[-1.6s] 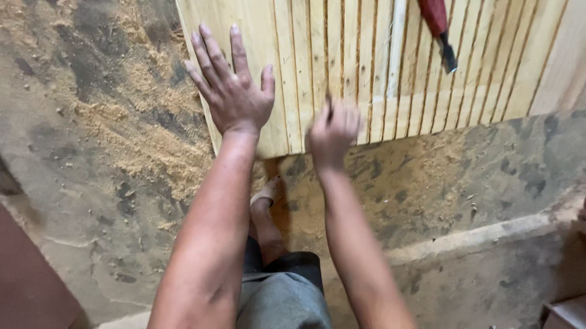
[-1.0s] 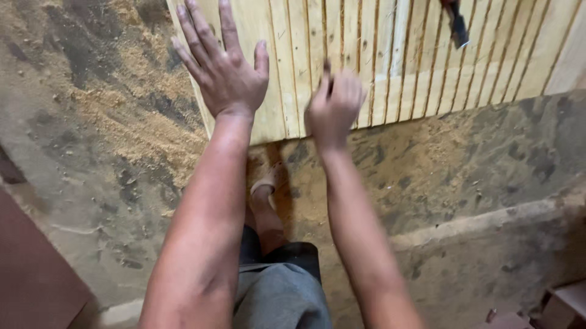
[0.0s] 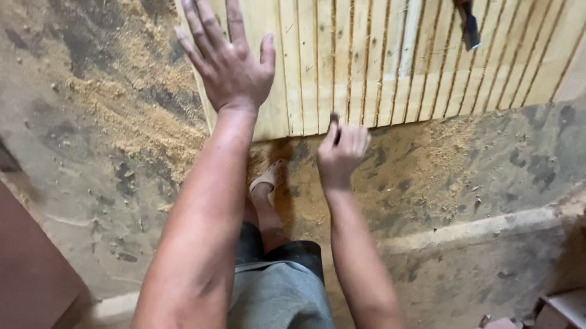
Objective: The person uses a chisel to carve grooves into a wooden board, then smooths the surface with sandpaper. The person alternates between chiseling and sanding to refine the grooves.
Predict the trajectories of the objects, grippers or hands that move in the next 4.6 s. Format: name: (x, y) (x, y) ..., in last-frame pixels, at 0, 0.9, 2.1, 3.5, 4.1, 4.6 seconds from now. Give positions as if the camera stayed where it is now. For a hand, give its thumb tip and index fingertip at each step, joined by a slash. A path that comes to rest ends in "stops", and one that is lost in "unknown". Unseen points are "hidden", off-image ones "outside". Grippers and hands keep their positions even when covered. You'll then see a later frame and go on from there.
folded brown sandpaper strip: (335, 125) (334, 104) (334, 110) (331, 91) (334, 114) (335, 128)
right hand: (336, 113)/(333, 115) (336, 114)/(337, 120) (335, 115)/(339, 105) (332, 96)/(335, 87) (334, 120)/(338, 110) (334, 131)/(338, 123)

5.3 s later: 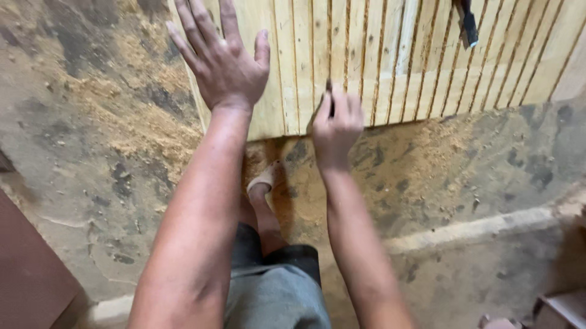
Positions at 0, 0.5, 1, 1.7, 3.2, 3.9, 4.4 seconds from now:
folded brown sandpaper strip: (330, 93) (335, 40) (333, 3) outside outside (330, 62) (325, 39)
left hand: (259, 27)/outside (259, 28)/outside (260, 24)/outside (258, 26)/outside (254, 22)/outside (252, 20)/outside (248, 11)/outside
right hand: (332, 94)/(330, 88) (336, 47)/(331, 48) (333, 16)/(328, 18) outside outside (329, 69)/(326, 72) (321, 48)/(322, 49)

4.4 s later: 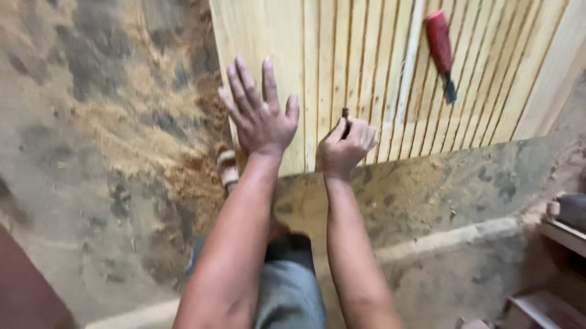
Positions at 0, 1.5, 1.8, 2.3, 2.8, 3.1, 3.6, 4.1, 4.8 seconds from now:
folded brown sandpaper strip: (345, 119) (369, 117) (372, 52) (379, 10) (366, 93) (360, 131) (360, 92) (364, 112) (371, 120)
left hand: (291, 98)/(263, 61) (301, 105)/(275, 71) (300, 109)/(274, 74) (302, 110)/(274, 74) (304, 107)/(276, 72) (301, 106)/(274, 70) (302, 100)/(274, 62) (304, 100)/(275, 64) (304, 103)/(277, 66)
right hand: (342, 125)/(342, 125) (371, 108)/(364, 106) (374, 61)/(365, 67) (379, 13)/(369, 19) outside (362, 134)/(357, 132) (358, 91)/(355, 90) (363, 107)/(363, 100) (370, 111)/(368, 103)

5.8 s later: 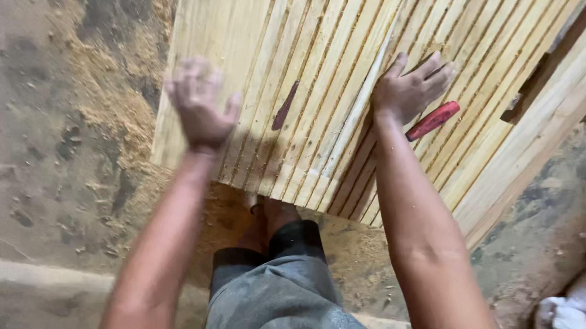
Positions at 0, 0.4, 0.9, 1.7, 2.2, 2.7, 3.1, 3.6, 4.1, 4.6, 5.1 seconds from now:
folded brown sandpaper strip: (285, 107) (288, 91) (284, 100) (289, 80) (278, 107) (280, 113) (281, 118) (282, 112) hidden hidden hidden
left hand: (237, 94)/(227, 73) (288, 104)/(282, 106) (283, 108)/(278, 107) (287, 84)/(284, 92) (277, 108)/(273, 102) (287, 104)/(285, 100) (283, 112)/(281, 113) (281, 107)/(279, 110) (286, 97)/(282, 99) (287, 92)/(282, 93) (291, 76)/(289, 78)
right hand: (407, 56)/(443, 56) (406, 55)/(442, 55) (407, 53)/(445, 51) (406, 47)/(444, 46) (408, 42)/(445, 42) (322, 97)/(354, 63) (324, 89)/(357, 55) (323, 89)/(356, 55) (321, 90)/(355, 57) stops

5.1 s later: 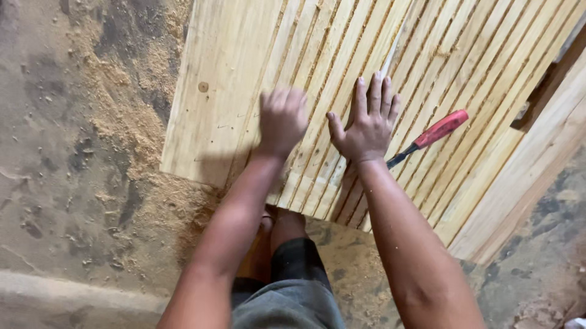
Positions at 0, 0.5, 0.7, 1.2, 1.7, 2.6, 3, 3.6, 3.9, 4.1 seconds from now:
left hand: (303, 96)/(300, 98) (310, 86)/(306, 86) (298, 109)/(297, 106) (301, 103)/(298, 105) (304, 99)/(302, 96) (290, 130)/(287, 128) (281, 150)/(278, 144) (288, 131)/(287, 131) (308, 81)/(308, 76) (318, 47)/(318, 40)

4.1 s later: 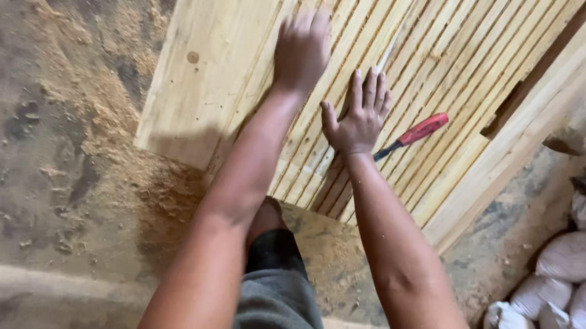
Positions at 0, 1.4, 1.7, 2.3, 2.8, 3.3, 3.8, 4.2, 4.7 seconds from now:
left hand: (322, 36)/(322, 29) (290, 108)/(290, 106) (310, 62)/(314, 59) (301, 94)/(297, 98) (297, 92)/(294, 92) (297, 82)/(294, 84) (296, 78)/(302, 76) (299, 97)/(299, 93) (286, 112)/(286, 105)
right hand: (323, 107)/(359, 77) (325, 104)/(361, 73) (324, 103)/(360, 73) (328, 99)/(366, 66) (328, 98)/(363, 66) (320, 107)/(354, 76) (320, 110)/(353, 82) (321, 110)/(355, 81) (323, 108)/(358, 78)

